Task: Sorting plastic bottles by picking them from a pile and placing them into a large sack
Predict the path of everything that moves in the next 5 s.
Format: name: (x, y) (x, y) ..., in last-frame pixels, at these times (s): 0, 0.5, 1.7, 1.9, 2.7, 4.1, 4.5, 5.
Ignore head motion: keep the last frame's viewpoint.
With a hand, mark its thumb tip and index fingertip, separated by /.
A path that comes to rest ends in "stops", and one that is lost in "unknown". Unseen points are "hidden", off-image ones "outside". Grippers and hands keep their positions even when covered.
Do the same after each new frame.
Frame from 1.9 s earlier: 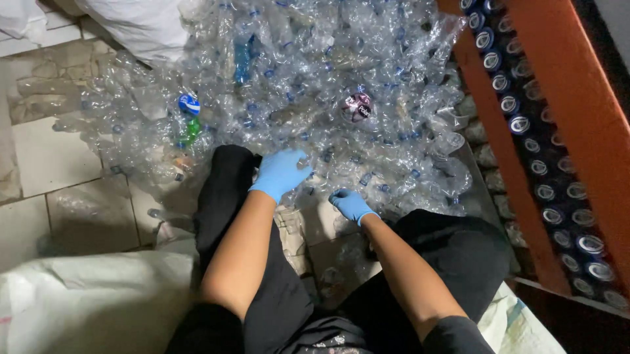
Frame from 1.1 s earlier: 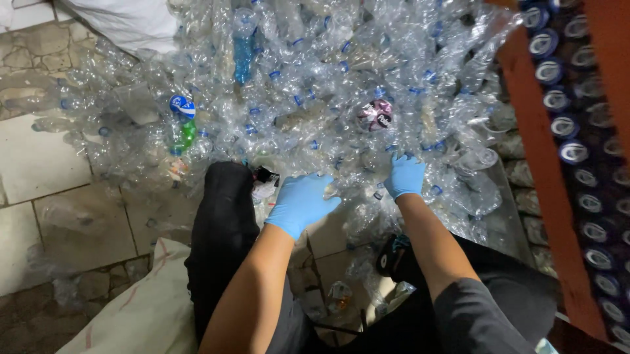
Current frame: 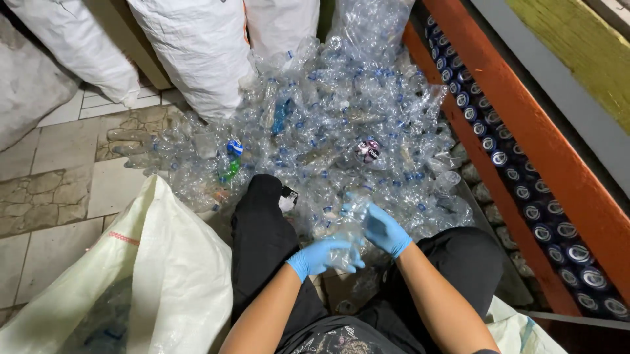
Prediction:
clear plastic bottle with blue neck ring: (348, 232) (354, 243) (359, 231) (358, 239) (355, 215) (93, 319) outside hidden
left hand: (355, 244)/(361, 246) (354, 247)/(367, 255) (362, 263)/(360, 252) (358, 269)/(374, 259) (364, 239)/(355, 226) outside outside outside
right hand: (366, 205)/(350, 192) (375, 210)/(357, 196) (358, 211)/(355, 201) (361, 217)/(356, 210) (370, 193)/(362, 180) (360, 182)/(344, 179) (359, 183)/(344, 179) (357, 186)/(342, 182)

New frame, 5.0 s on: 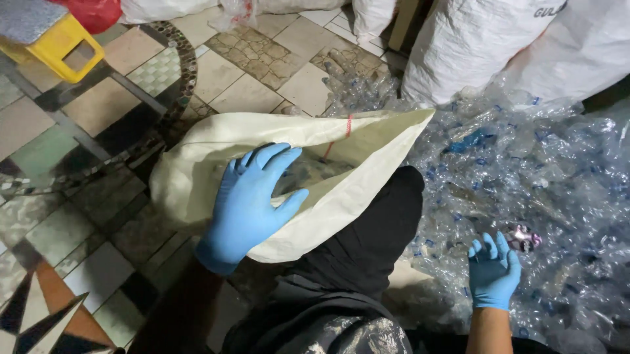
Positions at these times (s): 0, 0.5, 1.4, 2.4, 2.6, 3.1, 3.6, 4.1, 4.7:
clear plastic bottle with blue neck ring: hidden hidden hidden (473, 233) (498, 226) (459, 242) (436, 244) (441, 242) (438, 267)
left hand: (305, 193)/(300, 152) (475, 254)/(495, 230) (481, 201)/(481, 191) (480, 203)/(481, 188) (494, 220)/(482, 208) (472, 243)/(466, 228) (448, 237)/(426, 218) (456, 237)/(446, 221) (461, 264)/(468, 276)
right hand: (510, 252)/(497, 237) (465, 252)/(463, 245) (422, 276)/(424, 278) (479, 236)/(481, 237) (514, 244)/(518, 240) (448, 269)/(461, 262) (434, 271)/(444, 262) (433, 266)/(454, 249) (484, 276)/(474, 243)

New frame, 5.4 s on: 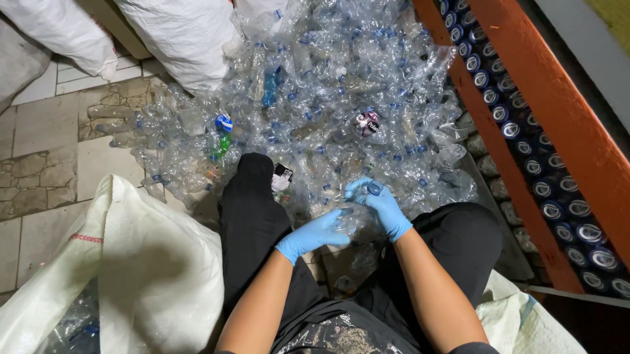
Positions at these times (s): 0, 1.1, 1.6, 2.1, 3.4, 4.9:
clear plastic bottle with blue neck ring: (356, 212) hidden hidden (330, 198) (343, 185) (237, 276)
left hand: (357, 243)/(349, 207) (352, 241)/(351, 233) (351, 218)/(350, 214) (322, 213)/(356, 195) (347, 220)/(350, 215) (215, 302)/(169, 272)
right hand: (353, 200)/(349, 187) (351, 117)/(337, 113) (294, 132)/(281, 115) (305, 142)/(295, 109) (344, 178)/(337, 157) (342, 150)/(350, 154)

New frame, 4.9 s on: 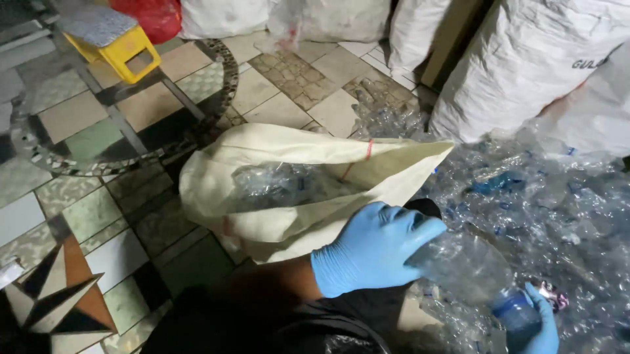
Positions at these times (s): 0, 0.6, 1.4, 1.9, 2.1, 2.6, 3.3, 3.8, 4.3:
clear plastic bottle with blue neck ring: (468, 270) (309, 176) hidden hidden hidden hidden hidden hidden hidden
clear plastic bottle with blue neck ring: hidden hidden hidden hidden hidden (542, 321) (545, 295) (521, 332) (504, 318)
left hand: (429, 264)/(435, 222) (311, 187)/(286, 133) (413, 219)/(414, 179) (510, 276)/(513, 264) (503, 278)/(496, 268) (504, 279)/(499, 271) (548, 300)/(537, 315) (503, 307)/outside (490, 348)/(496, 339)
right hand: (524, 288)/(528, 299) (518, 292)/(513, 283) (500, 290)/(493, 281) (455, 309)/(455, 307) (480, 322)/(481, 321) (520, 326)/(540, 322) (513, 322)/(540, 308) outside/(576, 298) (516, 307)/(536, 310)

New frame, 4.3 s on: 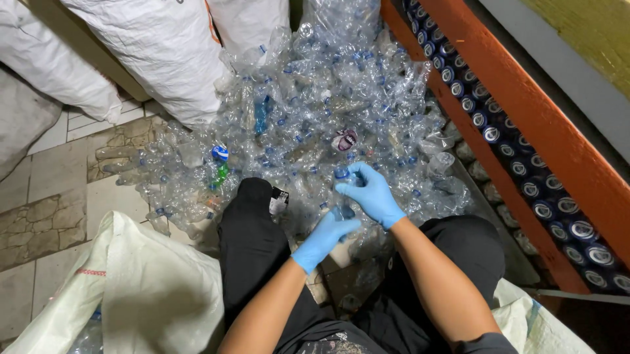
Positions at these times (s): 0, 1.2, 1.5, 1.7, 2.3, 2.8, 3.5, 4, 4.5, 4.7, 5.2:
clear plastic bottle with blue neck ring: (343, 200) (335, 198) (338, 228) (343, 231) (332, 224) (326, 226) (325, 208) (176, 326) outside hidden hidden
left hand: (360, 222)/(357, 211) (343, 217)/(343, 211) (342, 221)/(357, 245) (335, 225)/(359, 256) (350, 244)/(351, 241) (337, 242)/(339, 233) (342, 221)/(332, 221) (210, 327)/(181, 327) outside (228, 316)/(172, 289) (305, 163)/(300, 157)
right hand: (336, 189)/(344, 175) (323, 198)/(333, 176) (355, 212)/(322, 192) (346, 214)/(324, 206) (328, 211)/(322, 206) (323, 219)/(318, 207) (326, 212)/(321, 188) (332, 181)/(326, 176) (337, 189)/(330, 188) (334, 197)/(333, 198) (355, 236)/(359, 232)

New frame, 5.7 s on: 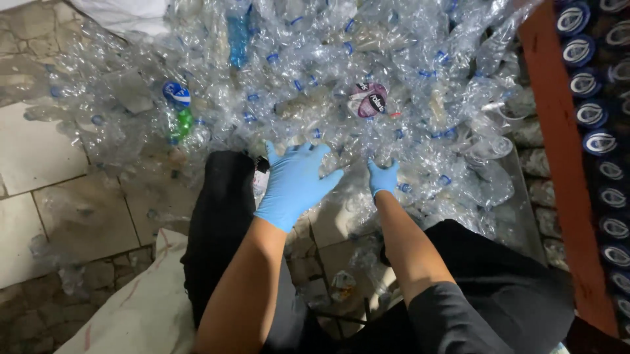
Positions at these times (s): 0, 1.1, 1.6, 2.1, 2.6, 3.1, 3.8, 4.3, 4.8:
clear plastic bottle with blue neck ring: (382, 157) (346, 270) (342, 231) (338, 235) (273, 301) outside hidden hidden hidden
left hand: (338, 171)/(327, 153) (356, 296)/(377, 317) (357, 291)/(357, 284) (362, 302)/(351, 266) outside outside outside (362, 207)/(359, 194) (338, 191)/(333, 177)
right hand: (366, 160)/(391, 158) (381, 327)/(353, 288) (340, 256)/(349, 265) (343, 281)/(336, 253) (376, 229)/(349, 219) (331, 213)/(345, 230) (340, 246)/(329, 240) (367, 179)/(361, 171) (420, 127)/(444, 114)

